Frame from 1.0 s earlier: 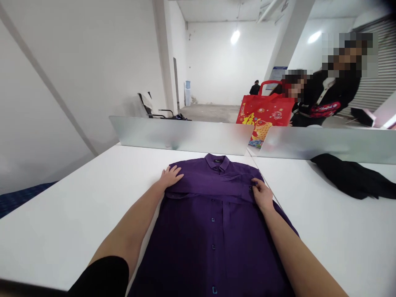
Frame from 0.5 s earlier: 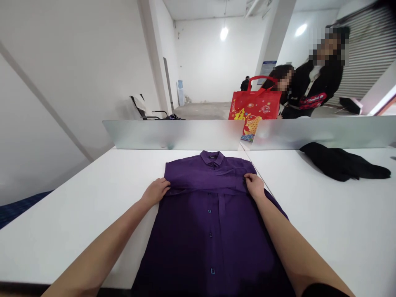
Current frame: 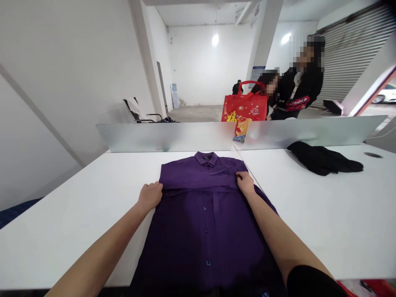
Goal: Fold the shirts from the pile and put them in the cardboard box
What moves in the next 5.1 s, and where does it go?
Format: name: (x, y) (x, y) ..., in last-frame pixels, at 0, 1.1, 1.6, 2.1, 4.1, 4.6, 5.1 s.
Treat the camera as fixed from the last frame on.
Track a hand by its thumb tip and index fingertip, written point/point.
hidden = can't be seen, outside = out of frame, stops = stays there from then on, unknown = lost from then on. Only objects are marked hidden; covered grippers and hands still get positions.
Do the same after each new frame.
purple button-up shirt: (206, 214) (206, 210) (207, 215) (207, 225) (206, 234) (208, 231) (210, 224)
left hand: (158, 190)/(160, 190) (185, 193)/(185, 185) (138, 255)/(134, 251) (138, 296)/(129, 291) outside outside outside
right hand: (240, 176)/(235, 174) (228, 188)/(224, 183) (341, 285)/(340, 282) (311, 294)/(306, 284) outside/(306, 288) outside/(330, 284) outside

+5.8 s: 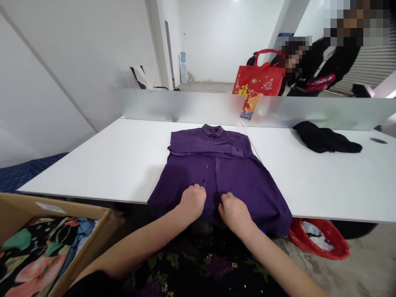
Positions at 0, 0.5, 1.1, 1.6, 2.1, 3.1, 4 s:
left hand: (198, 195)/(199, 194) (212, 193)/(212, 195) (205, 205)/(210, 199) (163, 211)/(157, 216) (165, 220)/(168, 217) (161, 218)/(163, 214) (164, 218)/(163, 211)
right hand: (223, 202)/(222, 204) (227, 200)/(225, 202) (224, 196)/(225, 201) (227, 195)/(224, 194) (279, 226)/(282, 220) (210, 166)/(210, 166) unknown

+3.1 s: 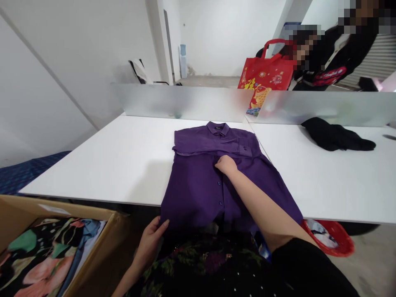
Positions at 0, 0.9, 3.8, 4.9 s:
purple button-up shirt: (222, 175) (222, 174) (220, 150) (217, 168)
left hand: (170, 221)/(171, 216) (173, 221)/(170, 213) (179, 135)/(175, 139) (209, 154)/(210, 148)

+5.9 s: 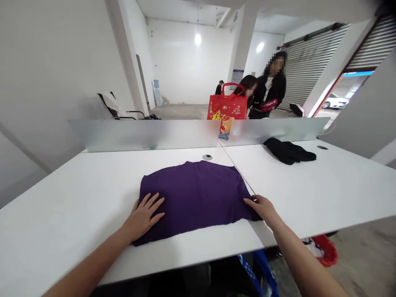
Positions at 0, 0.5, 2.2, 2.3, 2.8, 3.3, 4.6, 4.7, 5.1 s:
purple button-up shirt: (198, 198) (196, 200) (174, 197) (173, 197) (170, 197) (172, 201) (173, 200) (172, 202) (173, 216)
left hand: (162, 213)/(164, 199) (162, 222)/(164, 205) (162, 188)/(157, 179) (157, 185)/(154, 174) (152, 215)/(142, 195) (168, 226)/(176, 210) (203, 234)/(203, 208) (197, 223)/(199, 208) (134, 262)/(141, 261)
right hand: (245, 197)/(250, 200) (246, 203)/(248, 205) (154, 238)/(144, 223) (155, 235)/(145, 217) (169, 263)/(155, 250) (197, 180)/(195, 184) (189, 165)/(193, 164) (189, 169)/(194, 168) (207, 209)/(216, 210)

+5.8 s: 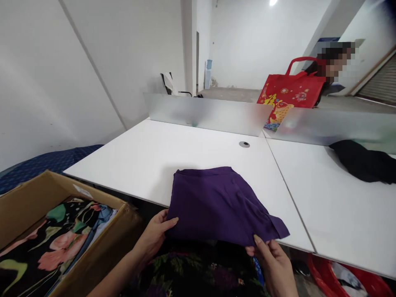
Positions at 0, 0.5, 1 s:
left hand: (179, 218)/(179, 212) (183, 210)/(184, 209) (183, 210)/(184, 209)
right hand: (254, 239)/(261, 247) (237, 181)/(240, 186) (232, 172)/(231, 174)

